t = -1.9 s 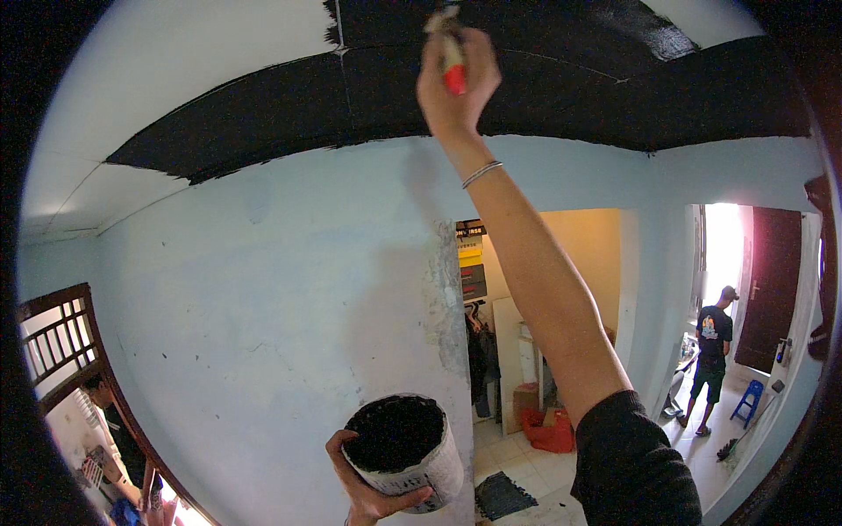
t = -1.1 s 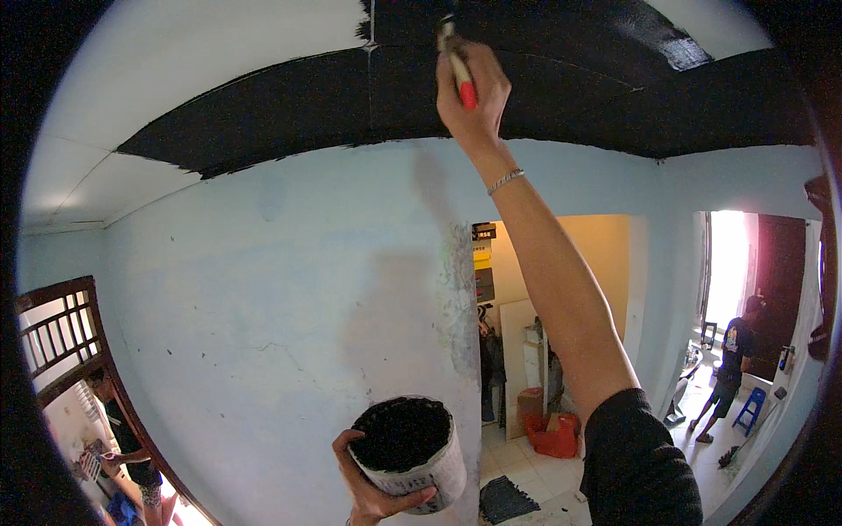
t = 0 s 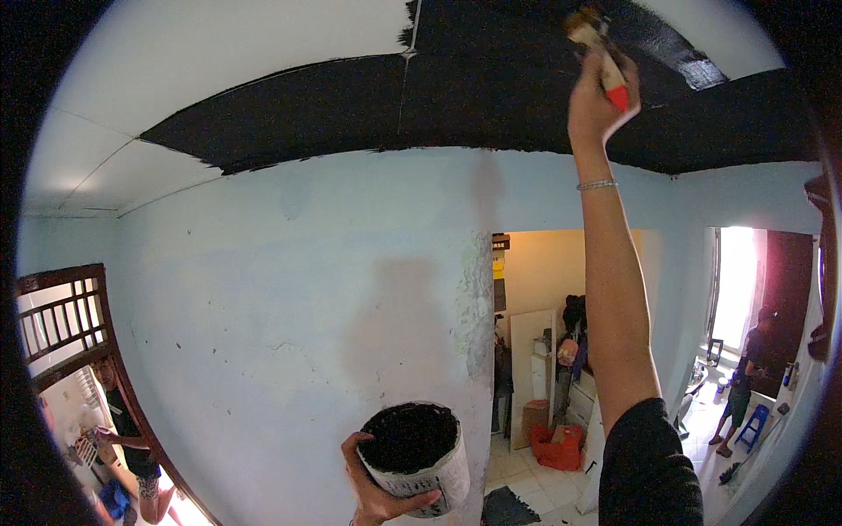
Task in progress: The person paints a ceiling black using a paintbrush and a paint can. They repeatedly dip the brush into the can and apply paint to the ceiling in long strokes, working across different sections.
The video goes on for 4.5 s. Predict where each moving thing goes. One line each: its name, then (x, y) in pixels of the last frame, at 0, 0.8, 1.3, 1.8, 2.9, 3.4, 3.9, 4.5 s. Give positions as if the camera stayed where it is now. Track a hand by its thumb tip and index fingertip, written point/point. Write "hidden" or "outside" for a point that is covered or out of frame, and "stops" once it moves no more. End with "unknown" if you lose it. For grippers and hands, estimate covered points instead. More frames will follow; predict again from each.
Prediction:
white can of black paint: (414, 459) (455, 439) (539, 419) (564, 422) (543, 435) (522, 438) (518, 441) (566, 432)
paintbrush with red-tipped handle: (599, 55) (620, 54) (721, 116) (713, 115) (652, 93) (665, 99) (654, 97) (735, 122)
left hand: (437, 494)/(361, 431) (468, 472)/(399, 409) (551, 448)/(484, 398) (580, 447)/(514, 402) (561, 461)/(491, 417) (539, 466)/(469, 420) (534, 468)/(469, 419) (579, 462)/(520, 413)
right hand: (584, 44)/(592, 41) (609, 49)/(615, 45) (717, 104)/(718, 109) (702, 100)/(702, 103) (666, 98)/(665, 94) (663, 94)/(663, 94) (655, 93)/(656, 92) (731, 113)/(736, 114)

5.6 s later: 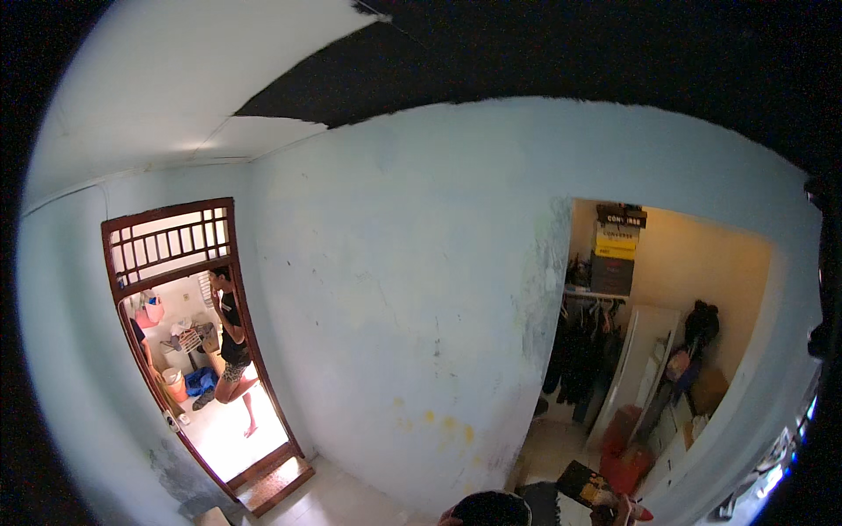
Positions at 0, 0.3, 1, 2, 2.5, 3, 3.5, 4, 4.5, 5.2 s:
white can of black paint: (491, 510) outside outside outside outside outside outside outside outside outside
paintbrush with red-tipped handle: (605, 496) (601, 523) outside hidden hidden hidden outside outside outside outside
left hand: outside/(469, 493) outside/(490, 515) outside outside outside outside outside outside outside outside
right hand: (617, 498)/(611, 501) (621, 520)/(626, 517) outside unknown

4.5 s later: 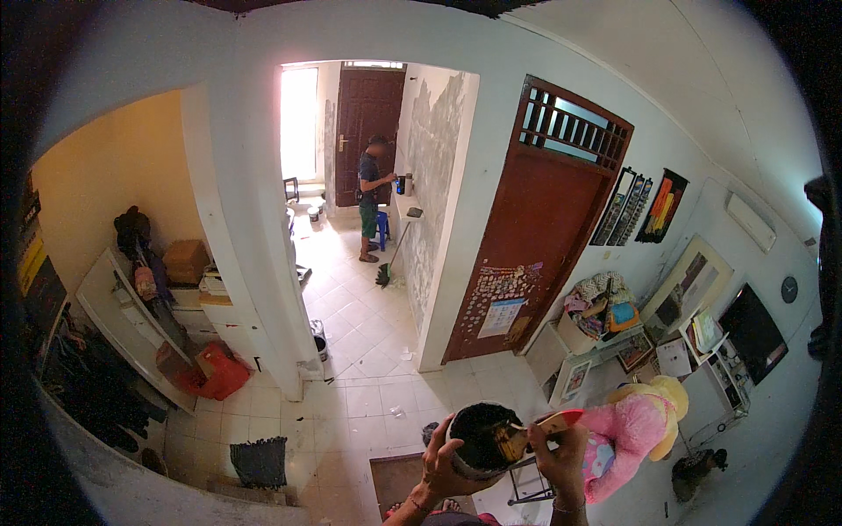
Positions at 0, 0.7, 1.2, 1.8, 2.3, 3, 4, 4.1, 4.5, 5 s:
white can of black paint: (483, 441) (486, 450) (481, 450) (479, 452) (483, 451) (489, 439) (544, 389) (548, 389) (560, 378) (571, 363)
paintbrush with red-tipped handle: (526, 435) (530, 444) (525, 443) (528, 444) (530, 445) (542, 431) (608, 385) (615, 379) (623, 360) (625, 321)
left hand: (497, 470)/(465, 436) (499, 478)/(466, 446) (494, 478)/(460, 446) (493, 481)/(459, 447) (495, 481)/(463, 447) (504, 469)/(468, 435) (555, 428)/(530, 379) (556, 429)/(533, 379) (568, 420)/(542, 366) (579, 405)/(545, 335)
right hand: (530, 428)/(536, 428) (535, 433)/(541, 435) (529, 434)/(534, 436) (528, 434)/(533, 436) (535, 436)/(543, 433) (563, 417)/(567, 423) (627, 382)/(628, 370) (623, 384)/(631, 368) (636, 355)/(645, 340) (653, 314)/(647, 315)

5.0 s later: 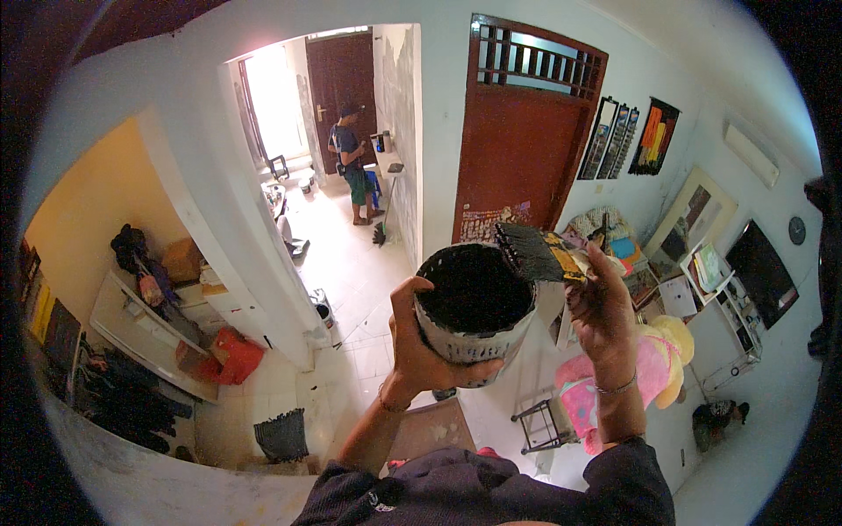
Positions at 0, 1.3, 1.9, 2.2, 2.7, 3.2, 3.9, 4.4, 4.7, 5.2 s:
white can of black paint: (475, 313) (407, 94) (318, 178) (312, 237) (317, 279) (321, 293) (328, 301) (329, 310) (335, 310) (351, 314)
paintbrush with red-tipped handle: (559, 260) outside hidden hidden hidden hidden hidden hidden hidden hidden
left hand: (497, 361)/(433, 283) (433, 84)/(353, 31) (347, 202)/(284, 139) (340, 268)/(277, 212) (348, 315)/(278, 268) (347, 331)/(284, 281) (358, 338)/(289, 293) (363, 341)/(291, 299) (368, 343)/(295, 299) (374, 350)/(308, 307)
right hand: (596, 252)/(588, 253) outside unknown

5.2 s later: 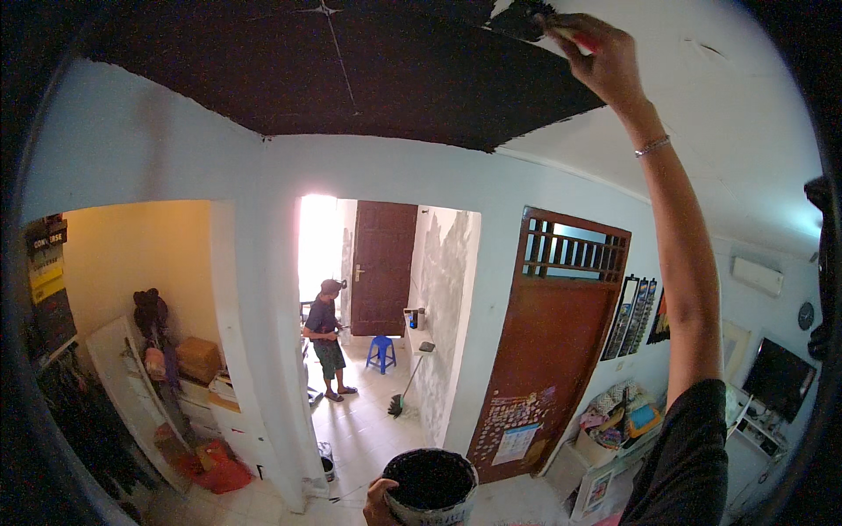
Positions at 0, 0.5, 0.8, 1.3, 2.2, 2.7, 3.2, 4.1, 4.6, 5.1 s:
white can of black paint: (430, 488) (433, 486) (434, 484) (433, 487) (430, 493) (430, 492) (430, 491) (424, 490) (413, 505) (411, 494)
paintbrush with red-tipped handle: (549, 26) (559, 3) (564, 0) (580, 18) (512, 29) (509, 31) (517, 20) (507, 23) (567, 21) (487, 58)
right hand: (555, 28)/(553, 17) (574, 1)/outside outside (576, 30)/(572, 14) (511, 40)/(508, 30) (505, 39)/(501, 27) (520, 31)/(519, 19) (505, 45)/(490, 26) (560, 4)/outside (487, 70)/(472, 54)

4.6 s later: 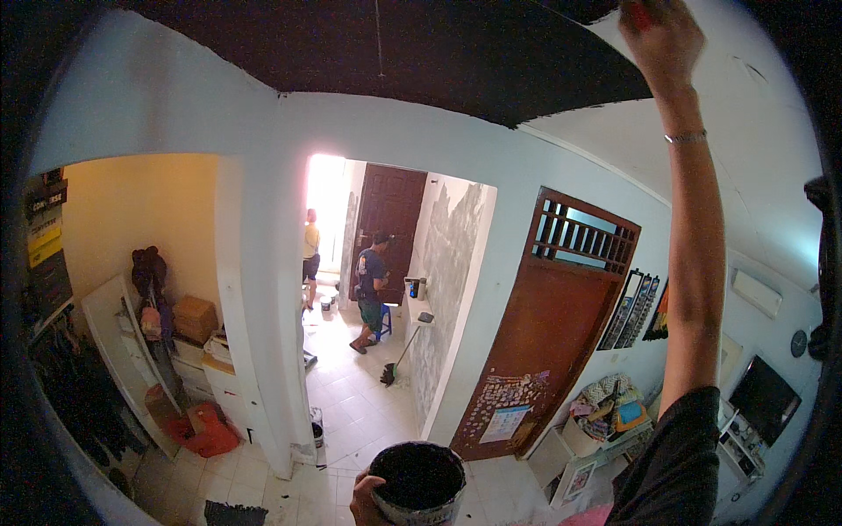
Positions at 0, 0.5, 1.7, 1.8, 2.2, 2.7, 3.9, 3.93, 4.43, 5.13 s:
white can of black paint: (417, 484) (418, 474) (426, 473) (425, 471) (420, 467) (432, 468) (435, 472) (436, 471) (451, 481) (492, 514)
paintbrush with red-tipped handle: (631, 12) (537, 32) (623, 1) (639, 6) outside hidden (607, 11) (622, 7) outside hidden
left hand: (430, 508)/(373, 471) (439, 518)/(380, 468) (446, 516)/(387, 464) (445, 514)/(386, 461) (442, 512)/(383, 459) (451, 513)/(396, 458) (450, 515)/(397, 459) (450, 516)/(398, 459) (461, 518)/(406, 470) outside/(439, 512)
right hand: outside (536, 44)/(523, 25) (633, 20)/(628, 3) (628, 16)/(627, 5) outside unknown

